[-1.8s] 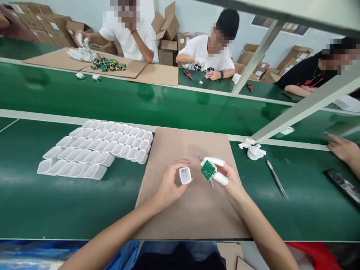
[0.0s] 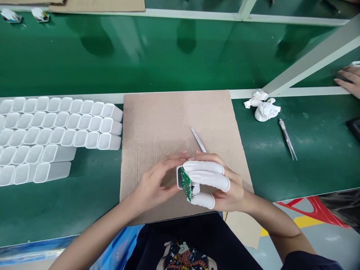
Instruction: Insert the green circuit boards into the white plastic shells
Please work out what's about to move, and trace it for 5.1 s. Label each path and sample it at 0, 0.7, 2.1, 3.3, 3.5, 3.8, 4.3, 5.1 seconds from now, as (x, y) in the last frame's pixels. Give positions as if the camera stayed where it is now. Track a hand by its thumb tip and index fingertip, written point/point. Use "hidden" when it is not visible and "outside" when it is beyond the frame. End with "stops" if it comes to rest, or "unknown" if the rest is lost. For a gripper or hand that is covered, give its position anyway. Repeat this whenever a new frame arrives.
white plastic shell: (181, 177) (180, 175) (177, 169) (177, 160) (177, 159) (177, 163) (178, 174) (181, 179)
green circuit board: (187, 184) (187, 178) (178, 169) (178, 159) (178, 158) (179, 164) (181, 174) (187, 181)
left hand: (186, 181)/(188, 163) (184, 179)/(187, 160) (182, 177)/(182, 153) (182, 170)/(180, 148) (182, 170)/(180, 147) (183, 176)/(182, 152) (186, 191)/(184, 159) (185, 188)/(189, 163)
right hand: (191, 197)/(189, 176) (187, 190)/(190, 168) (200, 184)/(199, 181) (268, 114)/(267, 117) (271, 120)/(271, 117) (271, 119)/(269, 118) (190, 189)/(191, 171) (183, 197)/(186, 174)

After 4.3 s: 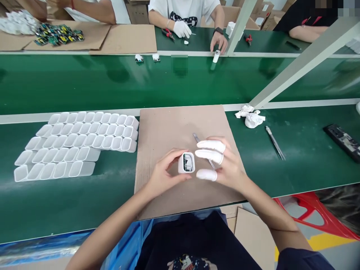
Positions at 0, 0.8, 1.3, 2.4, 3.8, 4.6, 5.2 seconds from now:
white plastic shell: (186, 163) (189, 165) (190, 166) (190, 169) (168, 160) (174, 163) (173, 165)
green circuit board: (188, 163) (193, 167) (193, 168) (193, 172) (175, 155) (181, 159) (180, 161)
left hand: (192, 177)/(190, 152) (192, 176)/(194, 154) (191, 176)/(194, 154) (194, 178)/(198, 157) (182, 169)/(173, 147) (187, 170)/(177, 152) (185, 171)/(176, 154)
right hand: (196, 171)/(196, 155) (191, 179)/(192, 158) (189, 177)/(192, 159) (209, 185)/(204, 174) (191, 226)/(212, 174) (197, 224)/(213, 213) (189, 217)/(196, 187)

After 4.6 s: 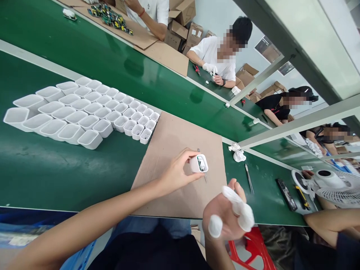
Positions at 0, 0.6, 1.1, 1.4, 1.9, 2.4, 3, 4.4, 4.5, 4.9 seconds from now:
white plastic shell: (199, 164) (199, 165) (201, 166) (202, 168) (206, 171) (203, 172) (201, 173) (204, 114) (212, 123) (212, 123)
green circuit board: (201, 164) (201, 164) (203, 166) (204, 168) (208, 171) (206, 171) (202, 175) hidden hidden hidden
left hand: (203, 174)/(201, 157) (203, 174)/(201, 158) (201, 173)/(203, 159) (203, 177)/(206, 161) (207, 181)/(207, 160) (202, 161)/(208, 166) (203, 158)/(205, 168) (202, 119)/(200, 112) (196, 126)/(194, 120) (129, 126)/(124, 117)
right hand: (215, 213)/(237, 200) (208, 207)/(224, 182) (201, 203)/(207, 184) (202, 203)/(203, 189) (211, 209)/(207, 190) (198, 204)/(202, 192) (225, 176)/(238, 165) (225, 165)/(223, 158) (226, 166)/(221, 160) (227, 163)/(224, 163)

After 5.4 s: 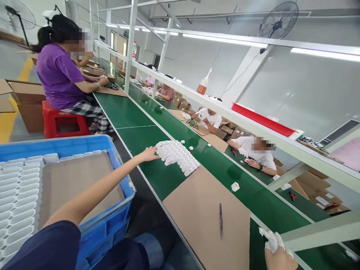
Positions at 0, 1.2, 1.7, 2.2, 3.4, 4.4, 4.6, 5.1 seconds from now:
white plastic shell: hidden (184, 179) (188, 183) (188, 183) (188, 175) (215, 175) (211, 174) (210, 178)
green circuit board: (191, 148) (191, 148) (191, 148) (191, 148) (191, 148) (215, 196) (207, 205) (212, 206)
left hand: (160, 155)/(159, 151) (172, 171)/(174, 160) (176, 171)/(179, 168) (176, 167)/(179, 163) (184, 176)/(189, 175) (216, 179)/(216, 173) (213, 178)/(213, 172) (212, 182)/(213, 178)

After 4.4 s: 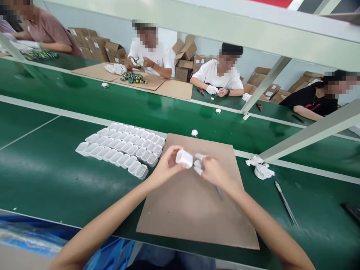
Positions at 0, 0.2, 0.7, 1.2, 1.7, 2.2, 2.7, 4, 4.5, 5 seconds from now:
white plastic shell: (184, 158) (178, 157) (180, 162) (190, 184) (194, 189) (195, 197) (195, 197) (192, 189) (194, 184) (189, 180)
green circuit board: (197, 164) (192, 183) (194, 181) (199, 174) (206, 175) (203, 188) (201, 191) (198, 183) (199, 178) (186, 165)
green circuit board: (195, 133) (195, 133) (195, 133) (195, 133) (195, 133) (195, 133) (195, 133) (195, 133) (233, 140) (253, 144)
left hand: (187, 163)/(184, 151) (183, 161)/(181, 148) (185, 168)/(184, 158) (191, 189)/(194, 174) (194, 198)/(201, 178) (200, 202)/(204, 185) (199, 202)/(204, 186) (195, 194)/(199, 181) (196, 191)/(199, 177) (194, 188)/(194, 170)
right hand: (198, 164)/(197, 162) (194, 186)/(192, 175) (202, 186)/(194, 178) (211, 194)/(211, 177) (211, 199)/(211, 183) (204, 207)/(205, 189) (200, 207)/(201, 189) (195, 201)/(196, 193) (234, 147)/(238, 139) (238, 129)/(240, 129)

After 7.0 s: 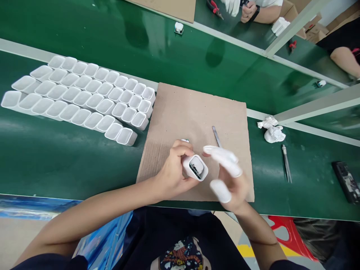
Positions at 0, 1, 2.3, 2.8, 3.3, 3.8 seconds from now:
white plastic shell: (195, 168) (233, 89) (283, 90) stops
white plastic shell: (127, 137) (121, 132) (199, 159) (200, 169) (200, 172) (199, 169)
green circuit board: (185, 141) (185, 141) (220, 160) (216, 180) (210, 179) (209, 173)
left hand: (204, 170)/(194, 156) (142, 146)/(144, 139) (201, 168)/(207, 156) (205, 171)/(217, 150) (206, 174)/(218, 151) (205, 171)/(218, 151)
right hand: (210, 177)/(208, 155) (228, 90)/(237, 76) (224, 173)/(221, 150) (210, 195)/(231, 175) (204, 190)/(219, 174) (205, 184)/(215, 168)

